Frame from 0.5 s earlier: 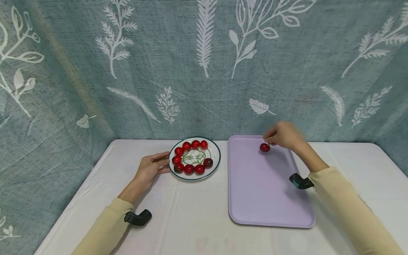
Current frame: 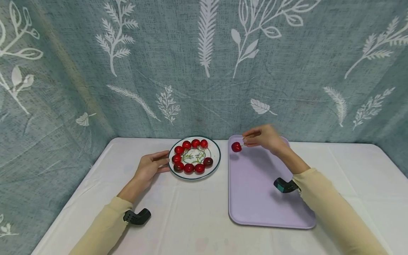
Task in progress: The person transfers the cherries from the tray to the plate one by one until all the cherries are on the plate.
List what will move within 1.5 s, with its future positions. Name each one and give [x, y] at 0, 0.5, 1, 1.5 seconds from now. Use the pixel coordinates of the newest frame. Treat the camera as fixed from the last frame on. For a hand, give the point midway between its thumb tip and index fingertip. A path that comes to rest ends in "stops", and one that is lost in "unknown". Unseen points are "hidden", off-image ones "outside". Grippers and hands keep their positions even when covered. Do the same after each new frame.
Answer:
red cherry with stem: [237, 147] [219, 142] [211, 144] [207, 153]
right hand: [235, 138] [221, 135] [213, 137] [206, 145]

